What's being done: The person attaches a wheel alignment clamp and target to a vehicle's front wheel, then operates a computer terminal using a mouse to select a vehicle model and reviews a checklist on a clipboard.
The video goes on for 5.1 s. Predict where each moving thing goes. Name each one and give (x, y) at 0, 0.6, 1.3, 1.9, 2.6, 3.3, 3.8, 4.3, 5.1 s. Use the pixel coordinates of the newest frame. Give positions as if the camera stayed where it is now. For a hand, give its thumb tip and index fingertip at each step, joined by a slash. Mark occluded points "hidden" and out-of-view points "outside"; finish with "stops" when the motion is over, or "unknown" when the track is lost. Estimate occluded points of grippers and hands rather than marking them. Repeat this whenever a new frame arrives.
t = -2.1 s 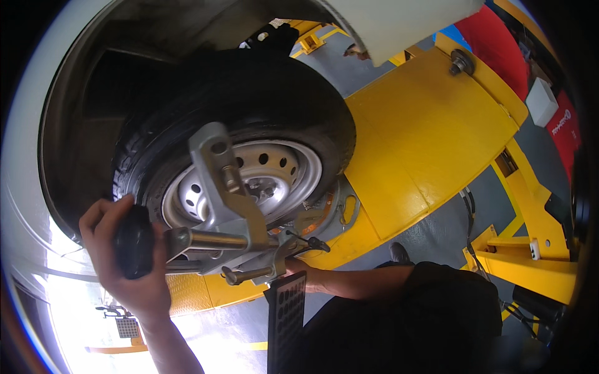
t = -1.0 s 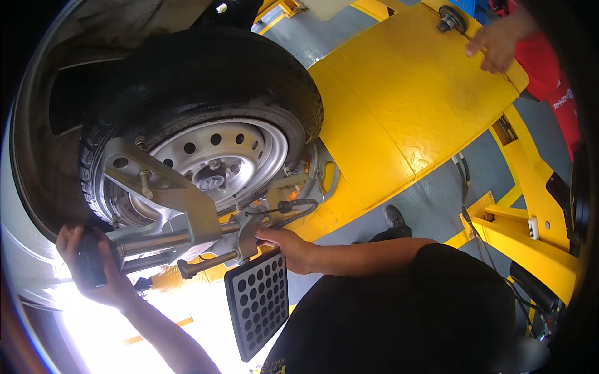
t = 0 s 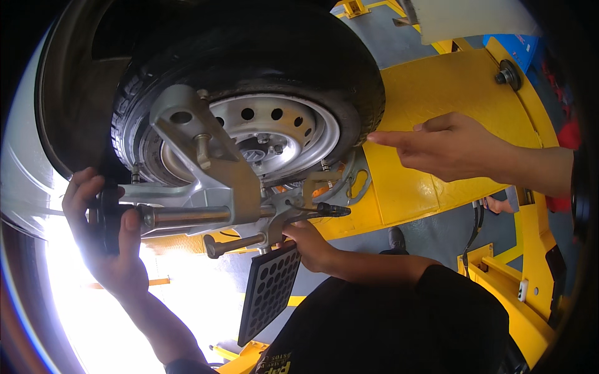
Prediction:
silver wheel alignment clamp with dotted target: (251, 215) (249, 213) (245, 215) (245, 216) (278, 186) (272, 185) (283, 180) (281, 183) (278, 191)
left hand: (130, 205)/(96, 175) (133, 212)/(99, 182) (131, 204)/(93, 167) (87, 214)/(72, 201) (98, 259)/(101, 177) (98, 187)/(87, 166) (88, 192)/(66, 171) (79, 179)/(57, 166) (77, 189)/(66, 182)
right hand: (279, 226)/(278, 232) (283, 226)/(278, 232) (281, 226)/(283, 237) (283, 229)/(276, 231) (296, 208)/(290, 214) (295, 210)/(285, 216) (301, 203)/(296, 214) (298, 209)/(293, 218) (296, 209)/(289, 217)

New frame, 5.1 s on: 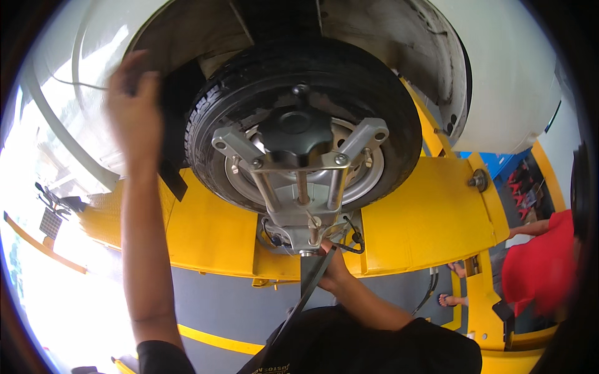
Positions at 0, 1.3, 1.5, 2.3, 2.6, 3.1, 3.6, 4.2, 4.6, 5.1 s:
silver wheel alignment clamp with dotted target: (305, 217) (315, 213) (315, 212) (310, 212) (306, 214) (314, 213) stops
left hand: (157, 72)/(146, 55) (312, 127)/(264, 129) (328, 126)/(275, 99) (280, 117)/(266, 79) (273, 88)/(251, 78) (282, 115)/(301, 107) (285, 103)/(234, 63) (327, 115)/(291, 93) (325, 101)/(278, 100) (336, 108)/(310, 98)
right hand: (315, 237)/(306, 242) (302, 253)/(303, 259) (299, 258)/(299, 263) (297, 243)/(297, 255) (298, 245)/(293, 256) (304, 250)/(296, 255) (304, 246)/(298, 252) (297, 242)/(294, 246) (310, 245)/(304, 245) (326, 250)/(320, 250)

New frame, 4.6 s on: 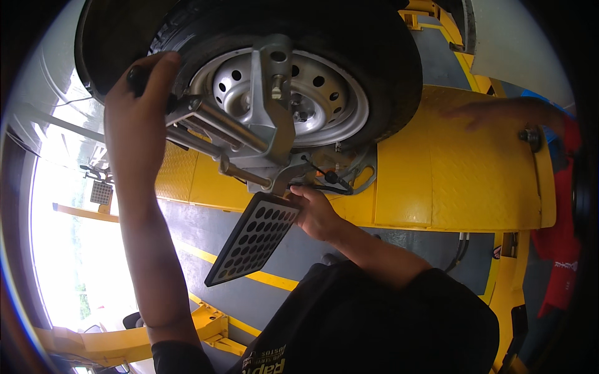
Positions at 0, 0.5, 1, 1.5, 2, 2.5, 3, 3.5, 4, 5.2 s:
silver wheel alignment clamp with dotted target: (262, 154) (283, 149) (286, 134) (289, 137) (290, 126) (283, 143) (276, 134) (262, 149) (257, 156) (269, 142)
left hand: (179, 55)/(169, 66) (192, 55)/(190, 51) (190, 52)/(188, 44) (196, 52)/(197, 37) (187, 43)/(195, 30) (181, 74)/(179, 59) (193, 59)/(192, 53) (186, 68)/(179, 69) (175, 59)/(172, 71) (199, 221)/(212, 208)
right hand: (296, 188)/(291, 188) (311, 195)/(306, 195) (329, 186)/(329, 177) (258, 117)/(269, 82) (205, 64)/(216, 10) (317, 153)/(327, 121) (324, 202)/(325, 184) (370, 264)/(369, 256) (371, 250)/(369, 244) (411, 280)/(411, 275)

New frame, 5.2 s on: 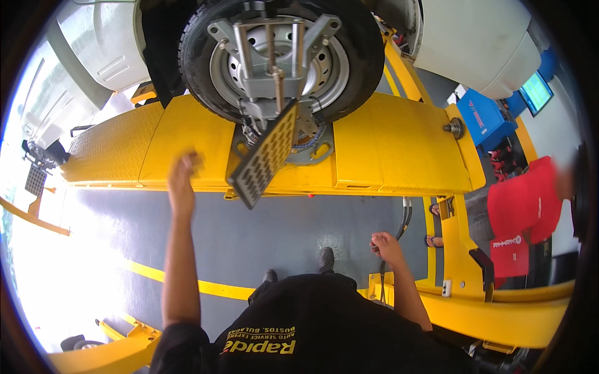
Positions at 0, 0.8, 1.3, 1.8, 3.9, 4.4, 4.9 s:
left hand: (185, 158)/(195, 153) (262, 144)/(282, 140) (272, 145)/(288, 153) (280, 145)/(295, 152) (252, 334)/(249, 331) (309, 316)/(305, 313) (383, 349)/(375, 346)
right hand: (373, 237)/(371, 236) (273, 54)/(300, 55) (279, 53)/(315, 52) (283, 53)/(318, 51) outside outside outside

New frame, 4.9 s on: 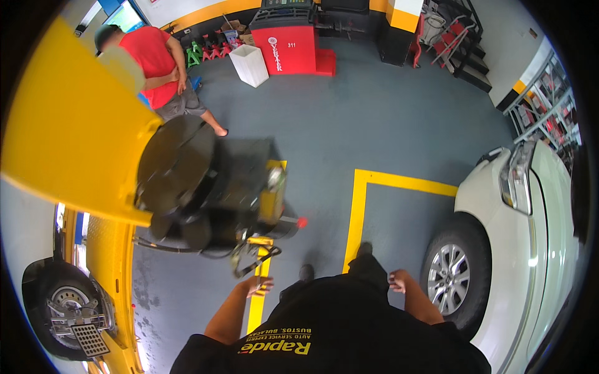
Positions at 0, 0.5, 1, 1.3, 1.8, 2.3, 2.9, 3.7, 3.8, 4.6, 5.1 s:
left hand: (273, 279)/(275, 282) (322, 251)/(321, 256) (289, 159)/(291, 164) (271, 140)/(274, 144) (240, 133)/(242, 136) (174, 147)/(178, 152) (134, 146)/(138, 150) (117, 141)/(120, 143) (121, 137)/(124, 140) (119, 122)/(121, 124) (121, 123)/(123, 125)
right hand: (390, 276)/(387, 276) (411, 168)/(411, 171) (359, 114)/(360, 117) (359, 122)/(360, 123) (238, 83)/(241, 84) (211, 88)/(213, 88) (148, 59)/(150, 52) (152, 61)/(154, 55) stops

